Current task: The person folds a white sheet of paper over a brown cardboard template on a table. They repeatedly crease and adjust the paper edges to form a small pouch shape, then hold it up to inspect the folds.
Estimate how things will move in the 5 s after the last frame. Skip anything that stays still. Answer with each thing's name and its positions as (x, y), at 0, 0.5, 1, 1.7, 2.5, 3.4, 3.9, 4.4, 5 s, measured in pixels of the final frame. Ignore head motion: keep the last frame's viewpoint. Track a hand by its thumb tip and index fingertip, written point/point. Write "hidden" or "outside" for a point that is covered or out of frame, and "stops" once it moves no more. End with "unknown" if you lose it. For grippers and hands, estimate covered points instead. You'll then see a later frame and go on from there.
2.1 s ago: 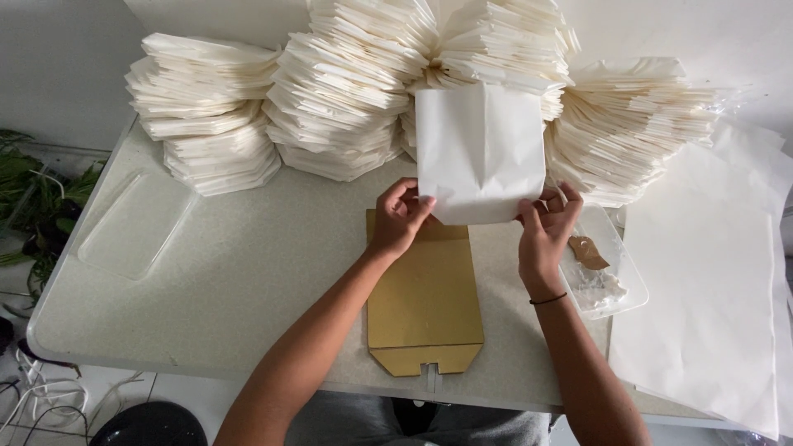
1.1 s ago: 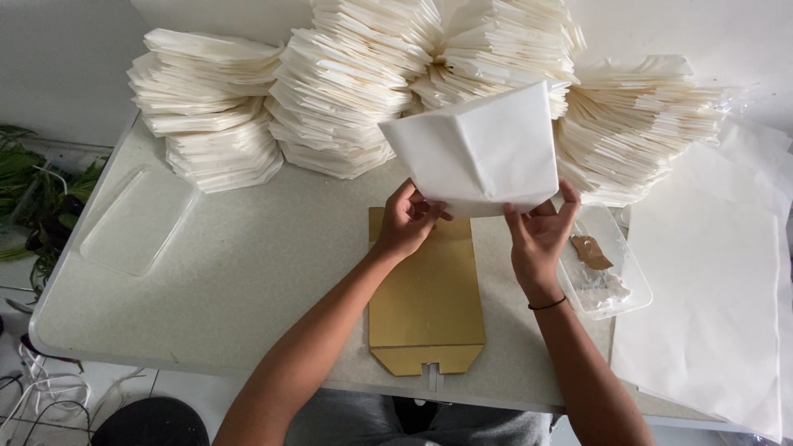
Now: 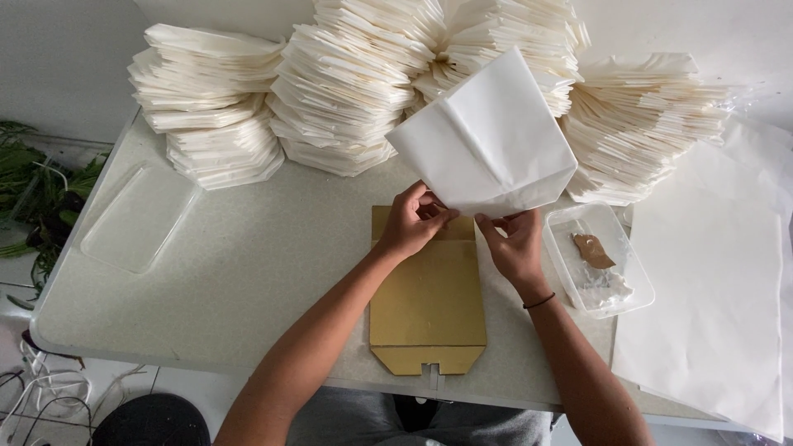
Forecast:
white folded paper pouch: (487, 140) (483, 136) (484, 136) (477, 139) (485, 135) (480, 132) (466, 140) (481, 134) (476, 136)
left hand: (458, 215)/(446, 198) (461, 214)/(446, 191) (421, 178)/(395, 160) (388, 160)/(360, 154) (421, 179)/(406, 161) (430, 187)/(410, 164) (387, 160)/(361, 153) (364, 153)/(342, 150) (458, 220)/(452, 216)
right hand: (477, 217)/(497, 191) (471, 221)/(497, 192) (479, 219)/(505, 186) (477, 219)/(505, 184) (482, 218)/(514, 176) (470, 220)/(499, 186) (463, 221)/(491, 189) (474, 217)/(507, 177) (460, 224)/(496, 188)

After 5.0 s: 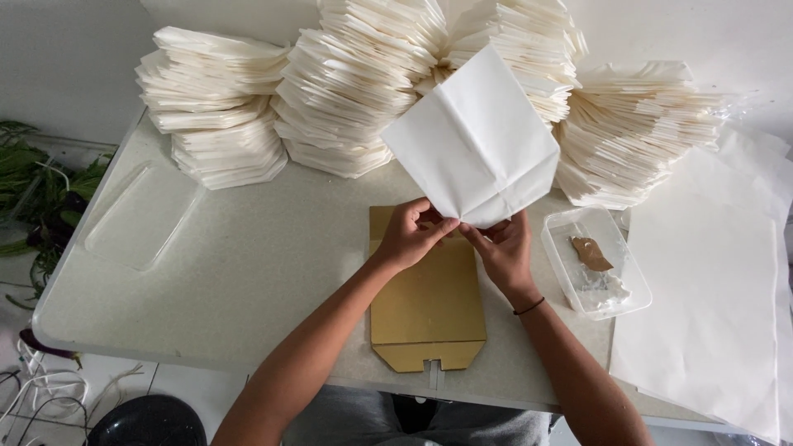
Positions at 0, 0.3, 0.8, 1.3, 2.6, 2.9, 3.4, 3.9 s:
white folded paper pouch: (476, 141) (456, 139) (469, 143) (486, 142) (470, 135) (466, 144) (456, 150) (468, 160)
left hand: (457, 223)/(451, 219) (445, 219)/(436, 209) (439, 219)/(431, 185) (441, 214)/(426, 180) (435, 218)/(402, 158) (428, 222)/(399, 155) (450, 230)/(436, 199) (452, 242)/(452, 237)
right hand: (459, 227)/(495, 191) (471, 217)/(499, 192) (484, 213)/(505, 192) (461, 223)/(489, 199) (481, 219)/(503, 186) (484, 220)/(501, 187) (480, 222)/(500, 188) (530, 202)/(550, 179)

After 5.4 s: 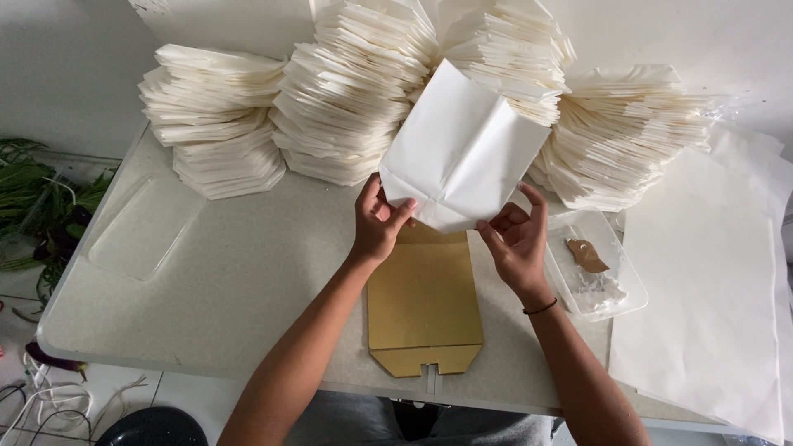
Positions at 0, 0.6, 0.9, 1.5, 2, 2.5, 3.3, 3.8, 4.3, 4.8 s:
white folded paper pouch: (462, 149) (476, 142) (479, 154) (481, 154) (493, 161) (464, 170) (435, 176) (484, 155) (471, 151) (461, 149)
left hand: (415, 200)/(402, 181) (431, 208)/(420, 200) (443, 220)/(432, 201) (416, 195)/(396, 175) (439, 213)/(421, 194) (406, 189)/(386, 178) (348, 167)/(328, 167) (449, 225)/(442, 206) (447, 218)/(445, 216) (434, 216)/(431, 203)
right hand: (480, 225)/(521, 183) (466, 225)/(498, 193) (461, 224)/(490, 201) (466, 223)/(495, 195) (457, 230)/(464, 218) (439, 236)/(446, 226) (442, 254)/(446, 237) (454, 234)/(460, 213) (458, 219)/(467, 222) (495, 208)/(519, 182)

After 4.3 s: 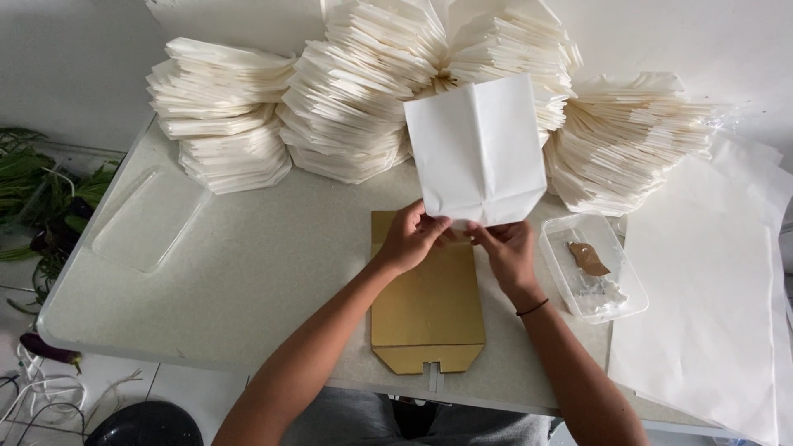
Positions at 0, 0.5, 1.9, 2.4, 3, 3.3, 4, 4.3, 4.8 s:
white folded paper pouch: (477, 152) (467, 150) (482, 173) (485, 180) (486, 178) (490, 177) (485, 144) (499, 145) (503, 155)
left hand: (452, 219)/(449, 216) (439, 216)/(436, 203) (436, 241)/(438, 205) (433, 245)/(438, 206) (429, 232)/(429, 215) (433, 229)/(434, 217) (441, 214)/(441, 211) (428, 196)/(428, 197) (447, 208)/(440, 203)
right hand: (463, 219)/(471, 223) (499, 209)/(523, 185) (554, 197)/(577, 182) (570, 198)/(593, 185) (576, 198)/(602, 187) (582, 199)/(608, 190) (475, 224)/(510, 194) (491, 219)/(530, 189) (470, 224)/(496, 196)

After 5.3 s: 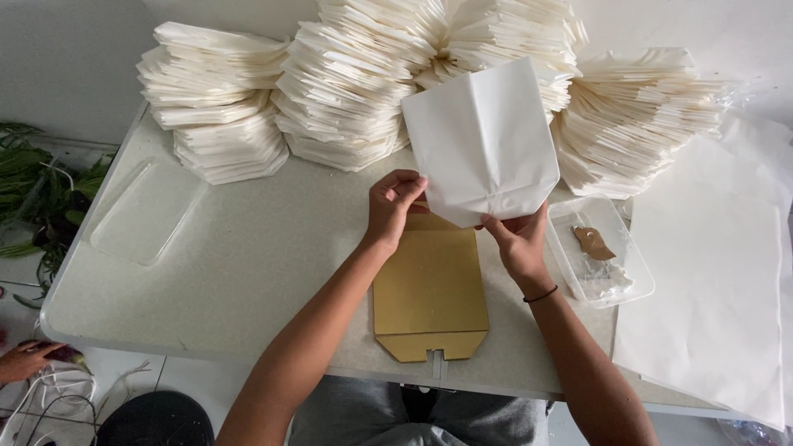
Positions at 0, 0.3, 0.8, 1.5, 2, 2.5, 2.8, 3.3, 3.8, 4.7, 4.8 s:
white folded paper pouch: (483, 142) (488, 151) (467, 159) (522, 139) (505, 142) (499, 145) (498, 145) (496, 145) stops
left hand: (423, 180)/(419, 180) (432, 181)/(426, 181) (393, 163)/(393, 165) (435, 201)/(433, 199) (437, 205)/(435, 203) (428, 214)/(433, 224) (422, 217)/(423, 229) (420, 224)/(417, 232) (432, 207)/(426, 208) (422, 217)/(423, 226) (420, 217)/(420, 226)
right hand: (482, 215)/(518, 177) (461, 216)/(484, 179) (453, 229)/(461, 193) (482, 205)/(494, 190) (475, 206)/(485, 192) (471, 206)/(480, 196) (469, 204)/(478, 196) (470, 207)/(480, 197) stops

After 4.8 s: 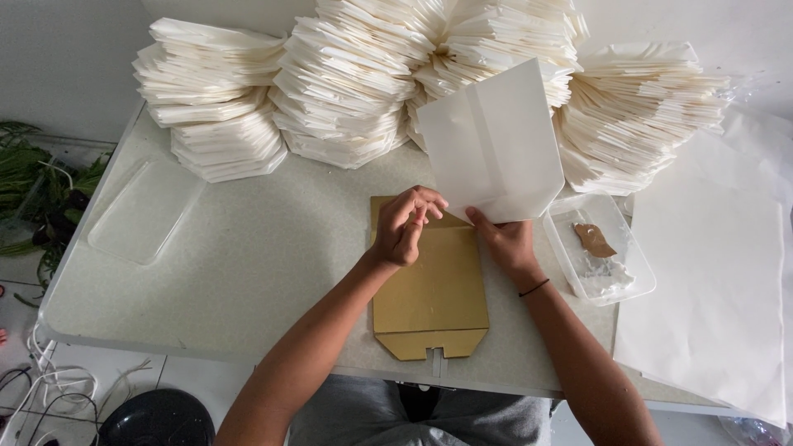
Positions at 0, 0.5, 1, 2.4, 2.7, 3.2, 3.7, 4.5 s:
white folded paper pouch: (492, 144) (493, 144) (491, 141) (541, 136) (536, 136) (519, 137) (478, 135) (454, 146)
left hand: (420, 215)/(420, 225) (418, 212)/(415, 220) (409, 180)/(405, 187) (430, 188)/(415, 167) (418, 178)/(412, 164) (426, 185)/(424, 169) (456, 215)/(446, 225) (383, 158)/(385, 163)
right hand: (469, 209)/(477, 192) (469, 210)/(482, 186) (469, 207)/(482, 183) (492, 196)/(498, 191) (491, 196)/(497, 192) (482, 204)/(492, 190) (462, 217)/(474, 203) (454, 226)/(464, 214)

